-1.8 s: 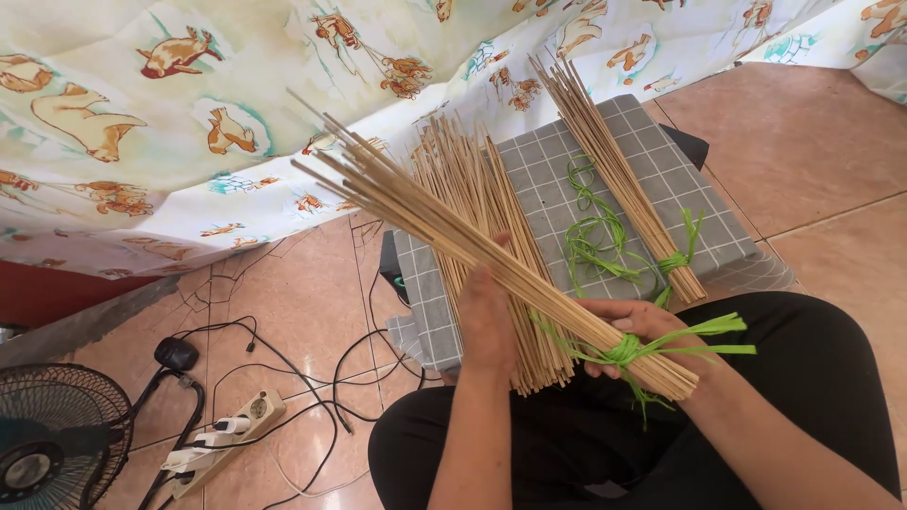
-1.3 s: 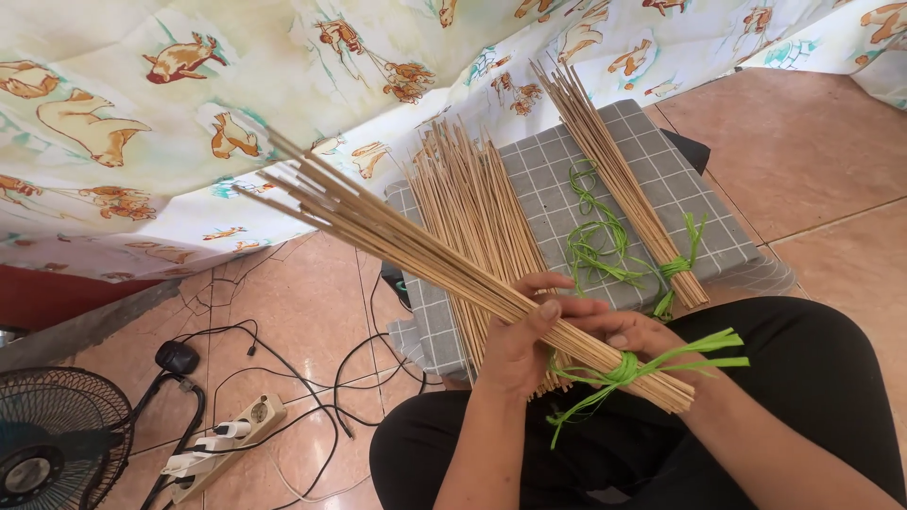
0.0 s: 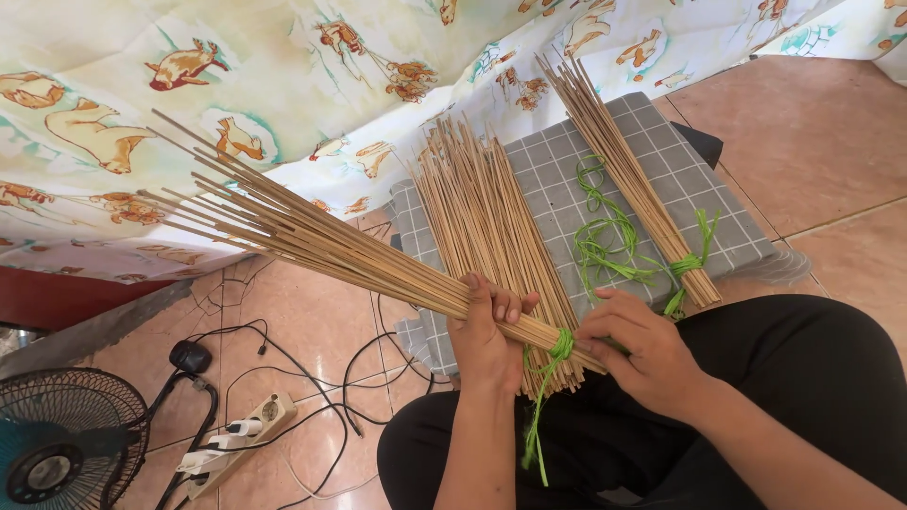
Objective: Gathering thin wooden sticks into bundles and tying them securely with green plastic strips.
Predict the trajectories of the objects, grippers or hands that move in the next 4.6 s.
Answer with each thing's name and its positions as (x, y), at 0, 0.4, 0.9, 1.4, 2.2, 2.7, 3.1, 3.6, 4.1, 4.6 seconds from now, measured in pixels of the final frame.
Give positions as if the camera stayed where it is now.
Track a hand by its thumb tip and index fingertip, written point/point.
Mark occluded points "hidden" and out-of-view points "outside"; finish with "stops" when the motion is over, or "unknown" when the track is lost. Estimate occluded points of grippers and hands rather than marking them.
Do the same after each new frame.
bundle of thin wooden sticks: (390, 272) (395, 274) (416, 275) (437, 272) (392, 274) (376, 293) (425, 295) (461, 256) (543, 263) (518, 256)
green plastic strip: (563, 343) (561, 341) (564, 352) (571, 360) (580, 330) (613, 333) (647, 231) (633, 245) stops
left hand: (465, 274)/(486, 293) (459, 271)/(481, 292) (470, 269)/(489, 291) (470, 270)/(487, 290) (474, 272)/(490, 287) (429, 275)/(449, 286) (460, 284)/(477, 294) (528, 276)/(541, 283) (520, 278)/(496, 259) (519, 283)/(503, 268)
right hand: (583, 337)/(576, 339) (586, 332)/(578, 334) (580, 345)/(568, 347) (597, 393)/(633, 380) (568, 351)/(560, 312) (586, 345)/(574, 316) (624, 247)/(653, 178) (567, 367)/(579, 272) (565, 328)/(564, 271) (535, 309)/(537, 270)

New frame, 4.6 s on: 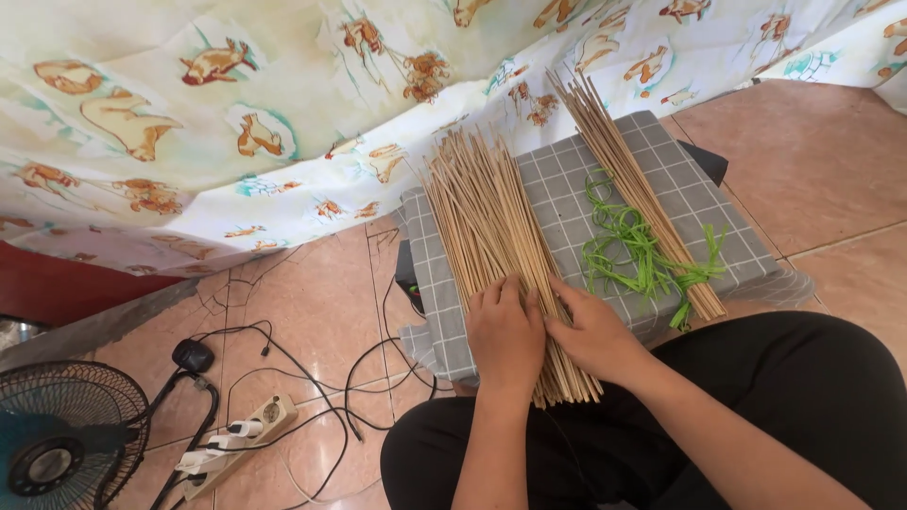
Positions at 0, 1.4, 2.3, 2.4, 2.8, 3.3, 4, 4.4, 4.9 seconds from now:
bundle of thin wooden sticks: (645, 200) (645, 200) (676, 203) (690, 193) (703, 234) (498, 238) (427, 246) (448, 248) (432, 263)
green plastic strip: (693, 275) (693, 275) (743, 262) (755, 259) (821, 314) (662, 323) (577, 348) (573, 351) (560, 350)
large pile of loose wooden sticks: (493, 261) (523, 261) stops
left hand: (532, 289)/(516, 274) (525, 299)/(509, 268) (568, 306)/(513, 264) (568, 306)/(513, 264) (586, 297)/(516, 259) (546, 279)/(540, 258) (507, 279)/(500, 254) (514, 275)/(506, 256) (484, 277)/(481, 257)
right hand: (547, 315)/(549, 277) (650, 279)/(645, 260) (751, 224)/(724, 220) (775, 217)/(746, 220) (802, 284)/(801, 227) (661, 339)/(620, 319) (597, 364)/(592, 359) (593, 368)/(584, 360) (707, 257)/(633, 252)

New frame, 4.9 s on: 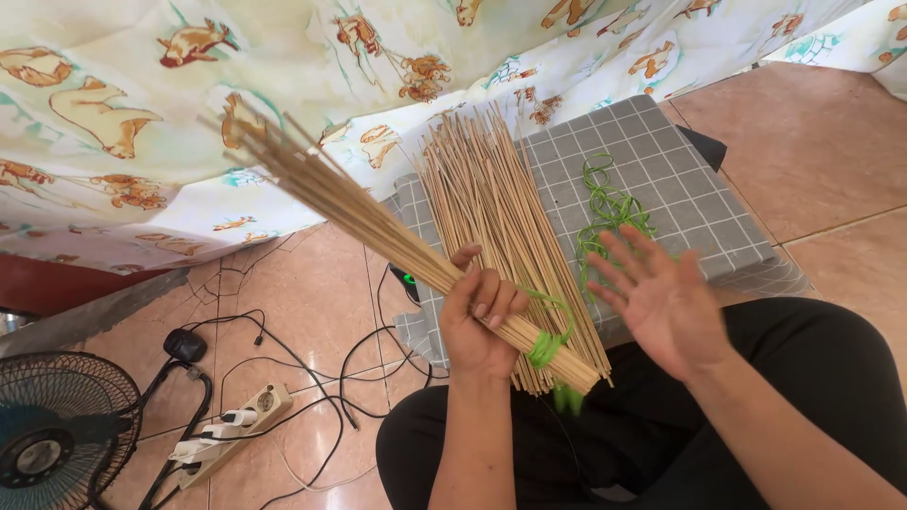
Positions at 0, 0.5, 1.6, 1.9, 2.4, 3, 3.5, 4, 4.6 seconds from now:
bundle of thin wooden sticks: (418, 255) (376, 259) (482, 246) (528, 252) (538, 254) hidden hidden hidden hidden
green plastic strip: (546, 347) (582, 324) hidden hidden hidden hidden hidden hidden hidden
left hand: (473, 267)/(470, 248) (507, 269)/(508, 256) (552, 277)/(563, 277) (574, 288)/(569, 280) (531, 271)/(515, 249) (522, 281)/(515, 249) (520, 278)/(504, 245) (526, 280)/(512, 249) (466, 278)/(440, 264)
right hand: (700, 244)/(625, 240) (561, 351)/(558, 295) (613, 319)/(623, 249) (572, 361)/(573, 279) (547, 306)/(550, 265) (563, 297)/(559, 269) (557, 302)/(549, 266) (554, 302)/(545, 272) (605, 276)/(600, 261)

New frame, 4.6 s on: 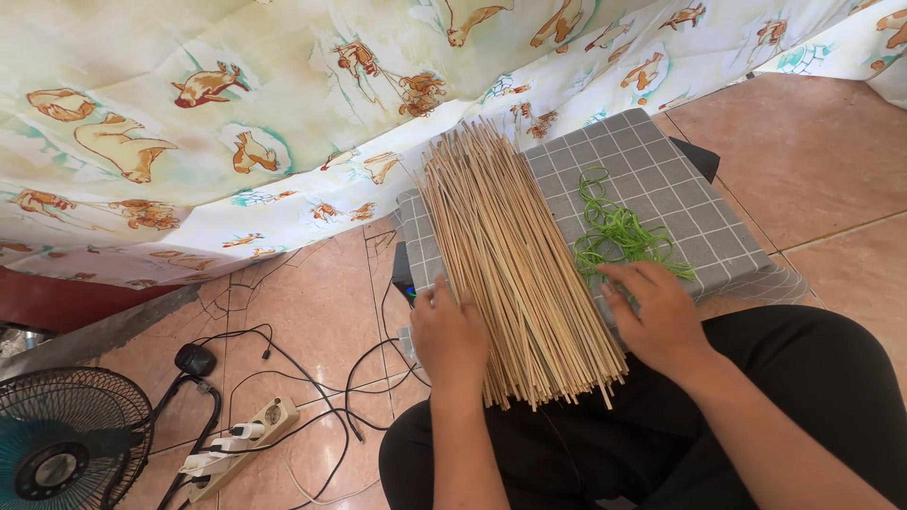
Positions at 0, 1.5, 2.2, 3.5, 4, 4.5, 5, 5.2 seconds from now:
handful of thin wooden sticks: hidden hidden hidden (456, 275) (469, 292) (380, 200) (397, 191) (394, 192)
left hand: (467, 292)/(442, 278) (513, 293)/(462, 275) (490, 290)/(447, 263) (476, 284)/(473, 283) (483, 299)/(485, 293) (449, 271)/(442, 276) (451, 267)/(451, 280) (452, 263)/(456, 281)
right hand: (603, 288)/(598, 273) (573, 311)/(585, 283) (580, 309)/(585, 287) (576, 320)/(582, 291) (575, 323)/(582, 293) (591, 323)/(585, 288) (593, 320)/(597, 292) (596, 318)/(598, 278)

